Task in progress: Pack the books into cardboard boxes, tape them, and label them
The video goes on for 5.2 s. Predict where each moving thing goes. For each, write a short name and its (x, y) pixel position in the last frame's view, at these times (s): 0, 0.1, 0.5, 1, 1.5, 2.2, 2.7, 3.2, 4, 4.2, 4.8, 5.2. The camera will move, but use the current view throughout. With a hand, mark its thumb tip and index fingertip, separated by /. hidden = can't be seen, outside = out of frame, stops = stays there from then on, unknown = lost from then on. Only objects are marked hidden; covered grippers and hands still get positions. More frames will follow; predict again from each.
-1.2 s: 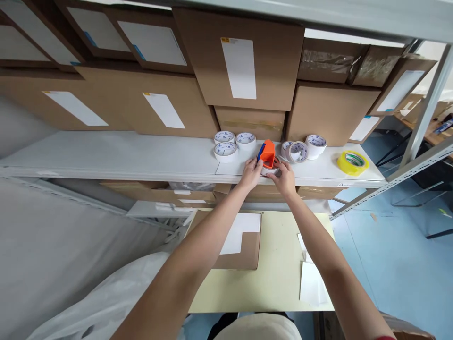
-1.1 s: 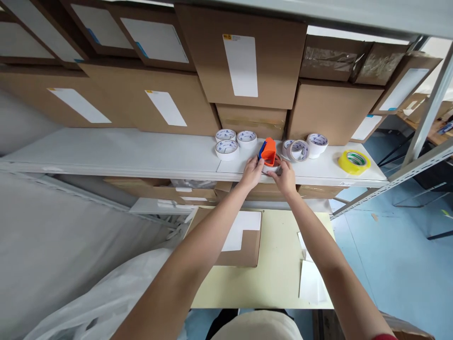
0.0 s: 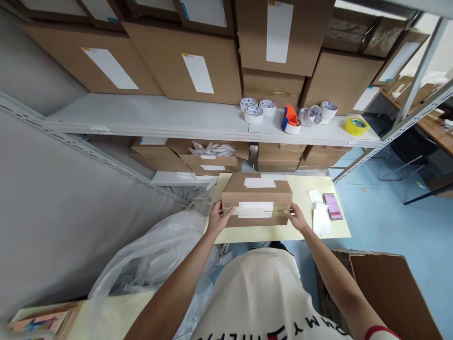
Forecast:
right hand: (283, 211)/(283, 204) (287, 208)/(285, 206) (286, 201)/(286, 202) (286, 201)/(290, 199) (285, 201)/(289, 200) (326, 221)/(325, 219) (319, 232)/(315, 216) (324, 233)/(317, 227) (326, 231)/(321, 234) (327, 229)/(324, 234) (326, 223)/(324, 225) (327, 218)/(324, 221)

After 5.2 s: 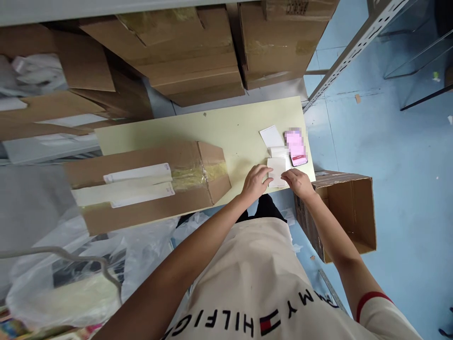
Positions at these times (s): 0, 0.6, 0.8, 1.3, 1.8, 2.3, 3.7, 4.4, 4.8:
white shipping label: (277, 172) (266, 156) (267, 145) (245, 146) (247, 147) (250, 158) (21, 279) (78, 233) (52, 230)
left hand: (271, 177)/(273, 172) (255, 158)/(253, 148) (270, 163)/(280, 159) (271, 160)/(268, 167) (264, 141)/(264, 149) (234, 147)/(237, 145) outside outside/(49, 292) outside
right hand: (281, 176)/(280, 177) (276, 162)/(274, 163) (272, 163)/(270, 166) (269, 164)/(265, 167) (274, 167)/(275, 157) (253, 164)/(268, 133) outside (32, 274)/(71, 258) outside/(36, 259)

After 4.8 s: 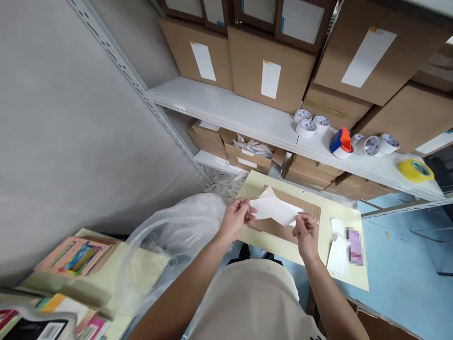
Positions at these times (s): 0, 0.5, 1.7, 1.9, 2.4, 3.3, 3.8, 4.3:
white shipping label: (285, 212) (281, 202) (289, 221) (292, 228) (289, 224) (284, 213) stops
label backing paper: (262, 205) (222, 153) hidden hidden hidden hidden hidden hidden
left hand: (253, 200)/(247, 206) (212, 161)/(210, 158) (281, 212)/(278, 211) (281, 218)/(277, 211) (280, 212)/(271, 206) (273, 203)/(269, 193) (278, 200)/(280, 197) (275, 237)/(283, 213)
right hand: (298, 215)/(295, 220) (298, 217)/(296, 219) (308, 227)/(306, 224) (309, 235)/(307, 234) (305, 228)/(303, 224) (296, 216)/(295, 213) (303, 208)/(299, 209) (280, 238)/(286, 215)

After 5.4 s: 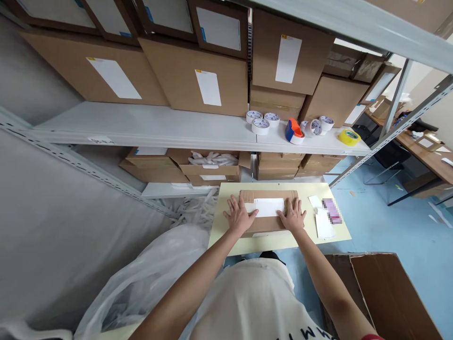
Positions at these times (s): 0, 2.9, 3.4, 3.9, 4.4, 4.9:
small taped cardboard box: (268, 212) (305, 226) (399, 263) (420, 299) (401, 273) hidden
white shipping label: (269, 207) (308, 224) (398, 269) (419, 294) hidden hidden
right hand: (278, 210)/(288, 199) (348, 226)/(343, 220) outside/(450, 297) outside (425, 298)/(420, 294) (356, 215)/(350, 209)

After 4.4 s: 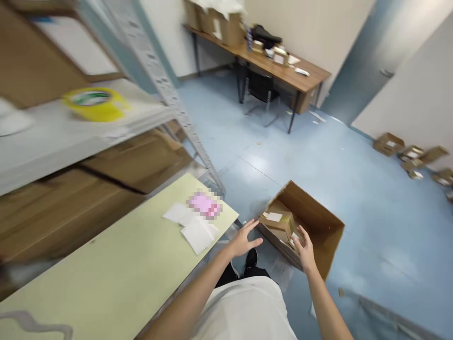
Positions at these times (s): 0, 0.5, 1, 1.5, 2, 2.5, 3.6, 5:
left hand: (262, 240)/(259, 221) (107, 312)/(109, 279) outside outside unknown
right hand: (294, 236)/(297, 226) (171, 244)/(180, 226) outside outside outside outside outside outside

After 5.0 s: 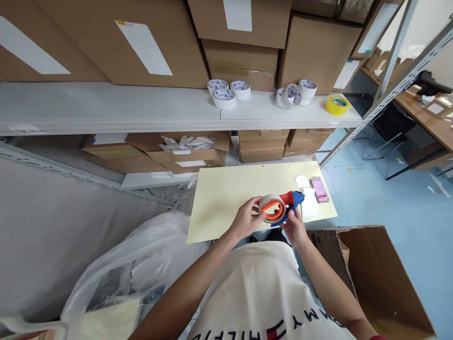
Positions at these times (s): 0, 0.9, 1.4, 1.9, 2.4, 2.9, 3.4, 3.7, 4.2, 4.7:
orange and blue tape dispenser: (285, 205) (295, 201) (297, 194) (305, 167) (305, 163) (325, 170) (325, 178) (320, 171) (281, 188) (280, 188)
nearly empty tape roll with green core: (272, 209) (252, 196) (257, 146) (245, 96) stops
yellow tape roll: (338, 105) (338, 105) (338, 105) (338, 105) (338, 105) (338, 105) (335, 98) (327, 103) (254, 191) (255, 195)
left hand: (266, 212)/(265, 199) (249, 197)/(245, 195) (253, 148)/(244, 152) (250, 101)/(244, 105) (296, 165)/(286, 163) (330, 120)/(332, 111) (329, 107)/(333, 108) (320, 119)/(325, 119) (259, 201)/(260, 197) (256, 208)/(255, 205)
right hand: (288, 210)/(287, 204) (299, 202)/(299, 198) (301, 195)/(300, 190) (309, 171)/(308, 169) (308, 170)/(304, 165) (328, 175)/(323, 174) (329, 181)/(325, 180) (324, 175)/(319, 174) (283, 189)/(284, 191) unknown

